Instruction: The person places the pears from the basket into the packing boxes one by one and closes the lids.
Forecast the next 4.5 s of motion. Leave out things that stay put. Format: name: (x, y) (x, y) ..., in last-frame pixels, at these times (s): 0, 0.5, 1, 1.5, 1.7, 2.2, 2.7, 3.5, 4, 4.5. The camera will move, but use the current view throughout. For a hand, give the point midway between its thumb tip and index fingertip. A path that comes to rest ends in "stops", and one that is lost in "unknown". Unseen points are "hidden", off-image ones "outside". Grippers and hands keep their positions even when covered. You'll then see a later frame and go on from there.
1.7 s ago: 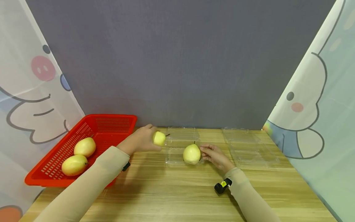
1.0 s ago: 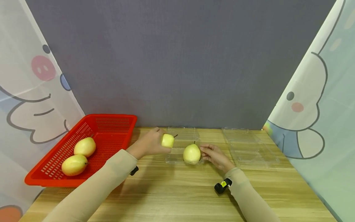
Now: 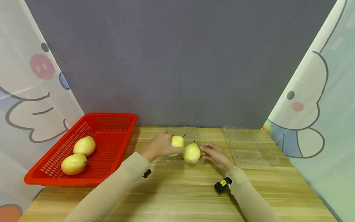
yellow pear: (176, 144) (178, 147) (177, 148) (178, 150) (178, 150) (177, 151) stops
left hand: (178, 145) (179, 149) (178, 150) (178, 153) (178, 154) (180, 151) (180, 150) (180, 151) (178, 143) (171, 137)

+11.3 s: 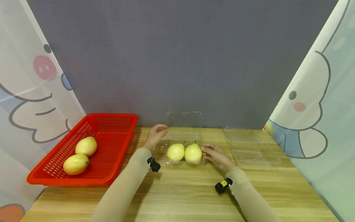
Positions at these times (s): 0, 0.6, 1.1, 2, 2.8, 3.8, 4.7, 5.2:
clear plastic clamshell box: (185, 143) (185, 144) (184, 145) (185, 146) (184, 148) stops
left hand: (166, 130) (166, 131) (165, 133) (163, 132) (164, 135) (164, 142) stops

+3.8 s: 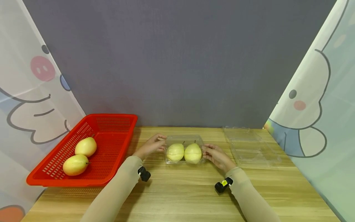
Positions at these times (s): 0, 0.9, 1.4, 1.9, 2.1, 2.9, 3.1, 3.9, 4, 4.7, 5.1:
left hand: (164, 142) (164, 145) (164, 145) (164, 145) (164, 145) (164, 145) (164, 145) (164, 152) (164, 154) (165, 159) (165, 160)
right hand: (203, 149) (205, 148) (204, 152) (205, 158) (205, 160) (203, 164) stops

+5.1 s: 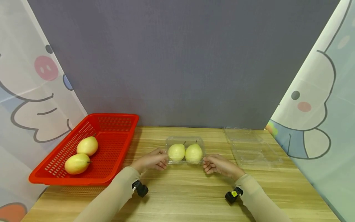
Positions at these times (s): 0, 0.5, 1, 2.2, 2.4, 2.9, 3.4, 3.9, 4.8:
left hand: (166, 160) (166, 161) (165, 161) (166, 161) (166, 161) (166, 161) (166, 161) (165, 161) (166, 152)

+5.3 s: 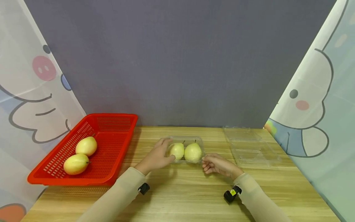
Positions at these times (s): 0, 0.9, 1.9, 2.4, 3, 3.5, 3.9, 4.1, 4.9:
yellow pear: (176, 152) (176, 152) (176, 152) (176, 152) (176, 152) (175, 150) (173, 149) (172, 148) (167, 145)
yellow pear: (193, 153) (193, 153) (193, 153) (193, 153) (193, 153) (190, 152) (188, 151) (186, 150) (181, 146)
clear plastic clamshell box: (185, 150) (185, 150) (184, 150) (184, 150) (184, 150) (183, 149) (180, 148) (179, 147) (173, 143)
left hand: (172, 150) (179, 154) (178, 154) (178, 154) (178, 155) (176, 153) (172, 151) (171, 150) (165, 147)
right hand: (203, 165) (203, 165) (204, 152) (199, 154) (196, 157) (194, 155) (191, 153) (189, 152) (182, 148)

